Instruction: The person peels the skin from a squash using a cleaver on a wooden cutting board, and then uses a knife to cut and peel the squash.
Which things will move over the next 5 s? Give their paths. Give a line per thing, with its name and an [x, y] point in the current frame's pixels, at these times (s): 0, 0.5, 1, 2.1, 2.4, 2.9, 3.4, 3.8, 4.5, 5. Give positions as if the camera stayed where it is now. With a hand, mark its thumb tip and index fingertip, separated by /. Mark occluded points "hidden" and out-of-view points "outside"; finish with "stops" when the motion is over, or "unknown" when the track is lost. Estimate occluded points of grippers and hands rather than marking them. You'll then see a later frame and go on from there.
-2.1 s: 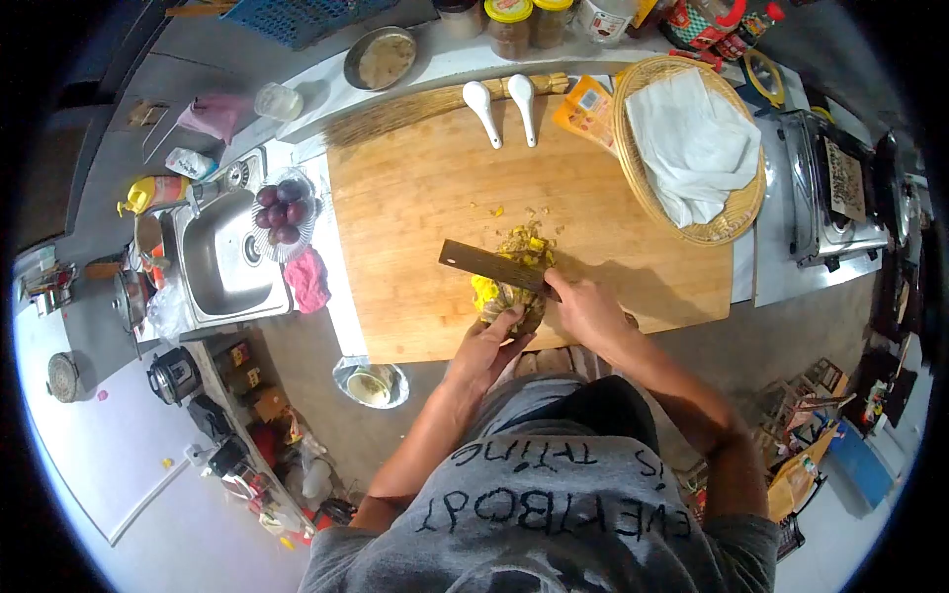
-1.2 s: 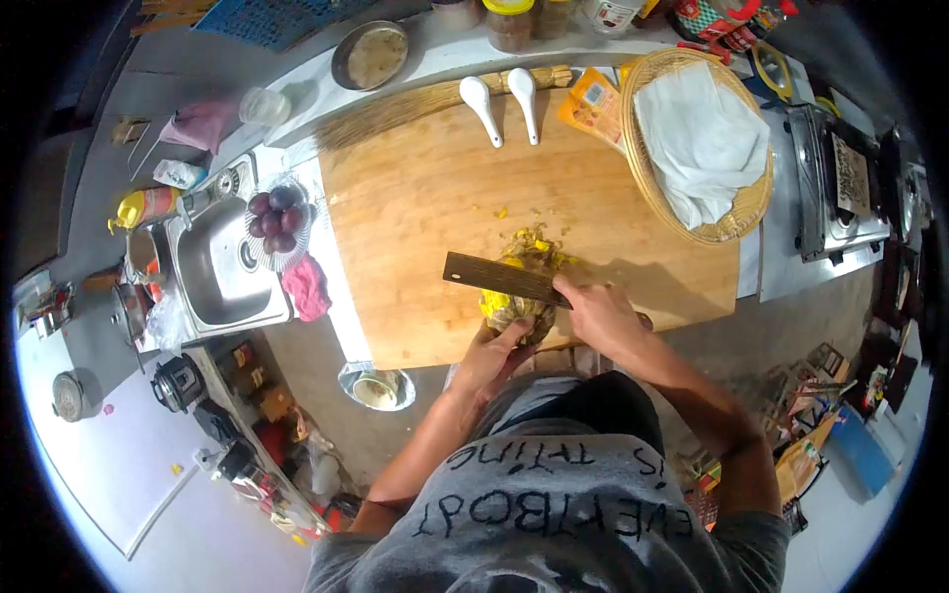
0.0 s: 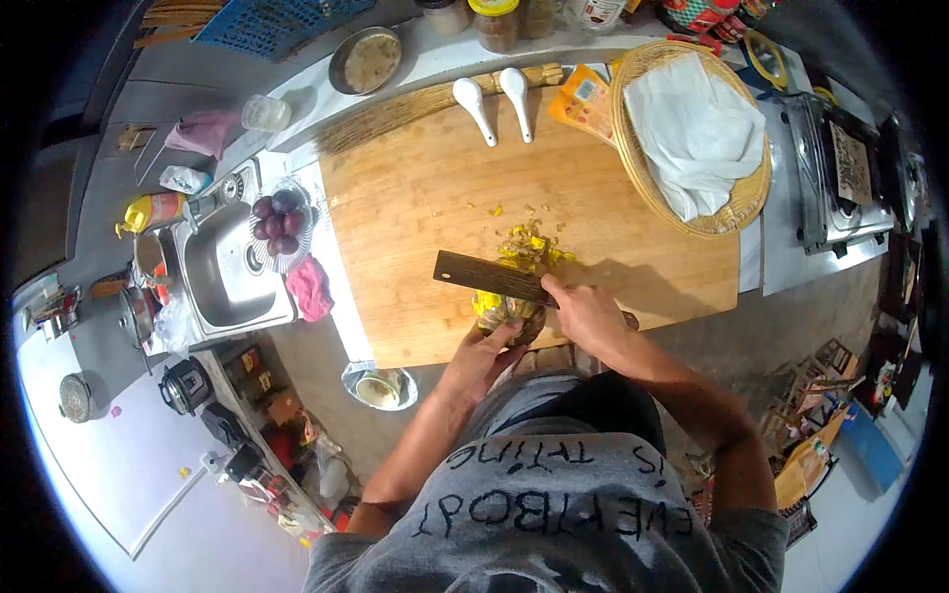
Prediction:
mottled brown and yellow squash: [509, 311] [509, 303] [512, 298] [512, 294] [514, 295] [509, 292] [510, 297] [508, 296] [508, 296] [505, 308]
dark cleaver with wooden handle: [500, 279] [492, 269] [537, 225] [506, 252] [503, 285] [498, 332] [511, 301] [511, 283] [517, 243] [538, 252]
left hand: [513, 323]/[512, 316] [514, 316]/[518, 312] [515, 320]/[519, 318] [517, 322]/[517, 312] [513, 324]/[517, 315] [502, 337]/[511, 327] [507, 328]/[511, 320] [510, 318]/[518, 314] [477, 303]/[510, 310] [498, 343]/[472, 270]
right hand: [563, 309]/[548, 283] [552, 295]/[536, 269] [555, 273]/[560, 272] [556, 286]/[556, 268] [565, 322]/[557, 290] [554, 343]/[538, 306] [568, 334]/[570, 321] [567, 326]/[564, 303] [555, 283]/[557, 271] [568, 302]/[579, 296]

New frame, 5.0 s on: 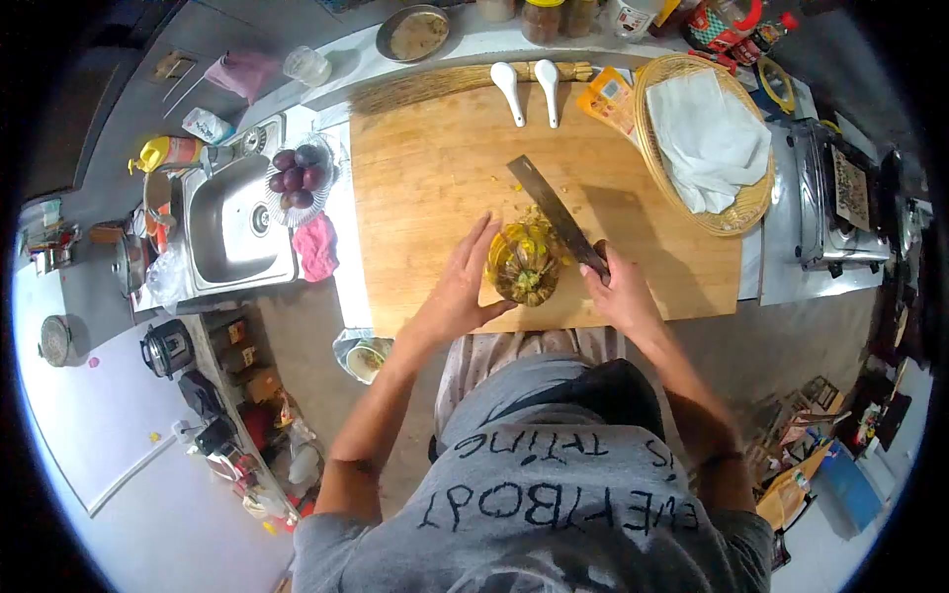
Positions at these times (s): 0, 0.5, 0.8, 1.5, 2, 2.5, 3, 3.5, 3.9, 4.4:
mottled brown and yellow squash: [523, 264] [530, 264] [524, 262] [523, 263] [541, 251] [497, 264] [508, 260] stops
dark cleaver with wooden handle: [559, 216] [578, 227] [563, 232] [571, 238] [579, 217] [536, 227] [530, 220] [536, 222] [530, 209] [517, 208]
left hand: [511, 302]/[497, 220] [546, 309]/[516, 249] [537, 302]/[489, 252] [526, 303]/[498, 229] [548, 286]/[524, 221] [510, 298]/[482, 243] [511, 297]/[487, 241] [516, 295]/[491, 237] [516, 289]/[489, 232] [516, 283]/[487, 227]
right hand: [584, 267]/[594, 264] [601, 279]/[608, 273] [591, 290]/[600, 283] [595, 299]/[603, 292] [596, 272]/[605, 271] [564, 276]/[570, 273] [555, 267]/[563, 265] [559, 268]/[563, 261] [552, 250]/[555, 247] [545, 241]/[549, 240]

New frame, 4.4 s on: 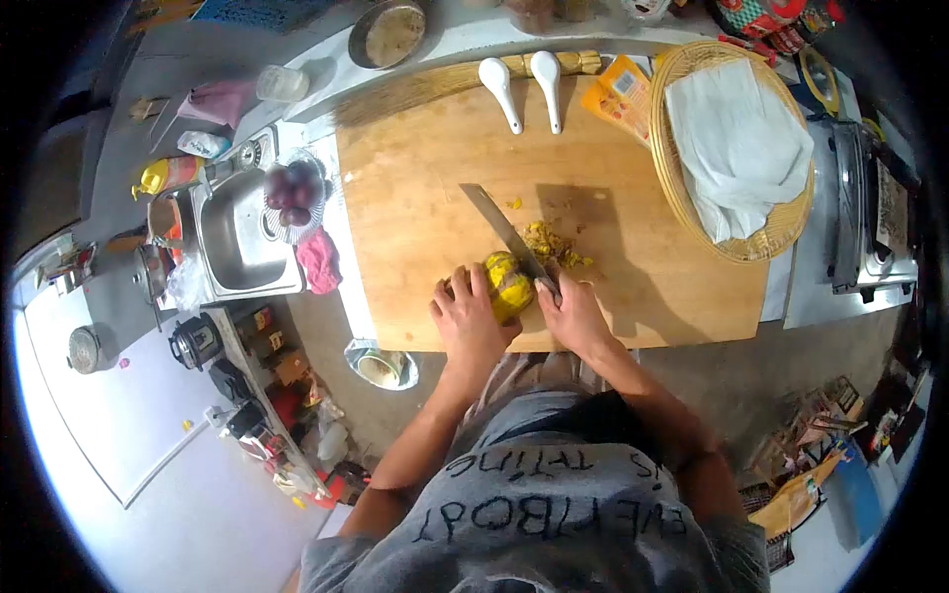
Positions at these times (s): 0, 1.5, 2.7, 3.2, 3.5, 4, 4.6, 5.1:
mottled brown and yellow squash: [500, 288] [501, 286] [499, 289] [499, 288] [505, 297] [519, 305] stops
dark cleaver with wooden handle: [509, 237] [518, 226] [522, 225] [514, 214] [536, 228] [544, 233] [540, 236] [534, 237]
left hand: [509, 317]/[475, 260] [514, 320]/[477, 265] [509, 319]/[475, 266] [511, 321]/[475, 266] [513, 328]/[482, 272] [529, 342]/[507, 286] stops
right hand: [539, 276]/[544, 272] [539, 278]/[540, 273] [541, 271]/[542, 261] [532, 265]/[538, 263] [552, 280]/[556, 281] [561, 287]/[563, 286] [558, 283]/[565, 282] [554, 292]/[560, 292]

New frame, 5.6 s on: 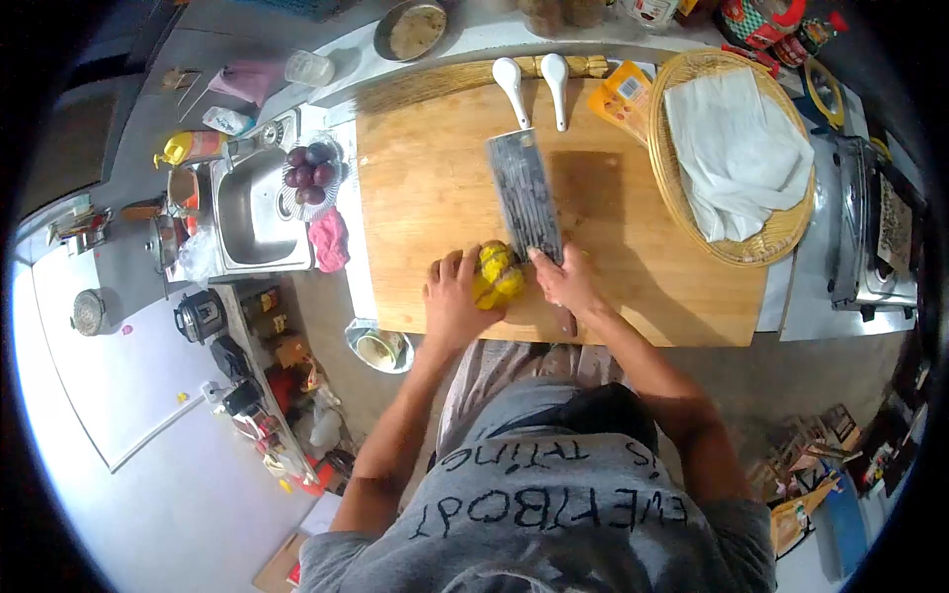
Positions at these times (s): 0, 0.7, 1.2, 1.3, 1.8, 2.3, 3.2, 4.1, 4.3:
mottled brown and yellow squash: [488, 277] [471, 260] [469, 256] [467, 256] [471, 258] [472, 268] [464, 255] stops
dark cleaver with wooden handle: [528, 203] [558, 165] [569, 149] [504, 185] [500, 190] [507, 195] [501, 191] [490, 196] [485, 194]
left hand: [499, 305]/[473, 248] [479, 297]/[455, 233] [477, 289]/[453, 227] [474, 290]/[452, 227] [482, 291]/[456, 229] [480, 287]/[471, 237] [476, 289]/[448, 231] stops
right hand: [533, 256]/[537, 266] [543, 231]/[536, 239] [555, 210]/[547, 235] [520, 234]/[521, 250] [516, 237]/[520, 244] [520, 246]/[523, 250] [510, 238]/[509, 242] [507, 235]/[509, 230] [508, 234]/[511, 229]

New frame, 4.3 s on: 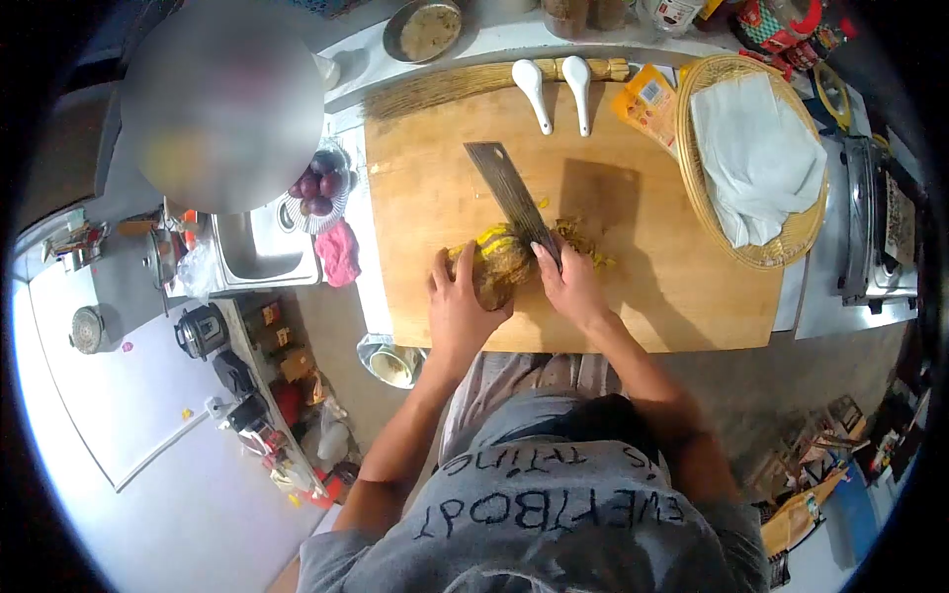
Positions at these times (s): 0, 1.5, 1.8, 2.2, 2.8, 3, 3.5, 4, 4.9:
mottled brown and yellow squash: [492, 265] [516, 272] stops
dark cleaver with wooden handle: [513, 203] [564, 205] [621, 178] [540, 198] [536, 221] [536, 218] [522, 216] [543, 205] [584, 185]
left hand: [505, 301]/[469, 246] [528, 303]/[497, 248] [526, 303]/[498, 247] [520, 306]/[495, 250] [520, 303]/[494, 248] [518, 306]/[492, 249] [517, 302]/[490, 248] [509, 291]/[483, 233] [509, 306]/[489, 240]
right hand: [539, 245]/[540, 239] [573, 256]/[572, 262] [599, 245]/[590, 248] [562, 249]/[561, 261] [565, 258]/[568, 252] [560, 263]/[559, 259] [550, 270]/[554, 257] [562, 255]/[563, 256] [572, 244]/[569, 242]

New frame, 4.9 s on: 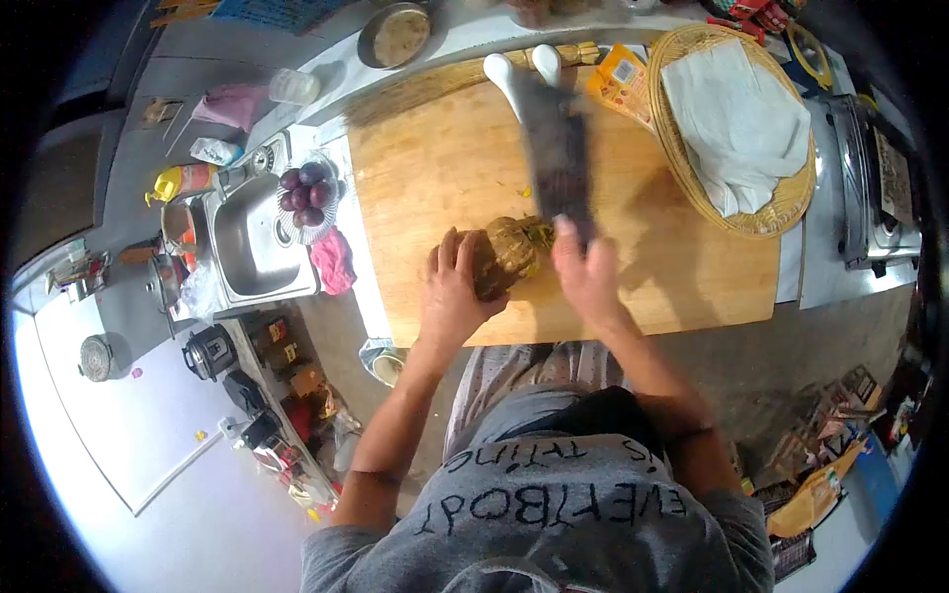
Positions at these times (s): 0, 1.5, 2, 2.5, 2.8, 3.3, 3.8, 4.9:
mottled brown and yellow squash: [497, 258] [490, 263] [490, 265] [493, 264] [488, 264] [491, 266] [493, 268] [433, 301]
dark cleaver with wooden handle: [559, 166] [500, 192] [510, 201] [596, 142] [511, 192] [534, 176] [543, 185] [443, 271]
left hand: [499, 296]/[473, 232] [499, 297]/[471, 239] [501, 299]/[473, 239] [503, 299]/[475, 242] [502, 296]/[472, 239] [503, 298]/[474, 241] [497, 302]/[474, 243] [452, 335]/[402, 285]
right hand: [552, 226]/[550, 226] [527, 242]/[533, 238] [538, 246]/[540, 245] [577, 210]/[567, 221] [533, 236]/[536, 231] [554, 217]/[562, 228] [560, 231]/[564, 239] [487, 298]/[497, 292]

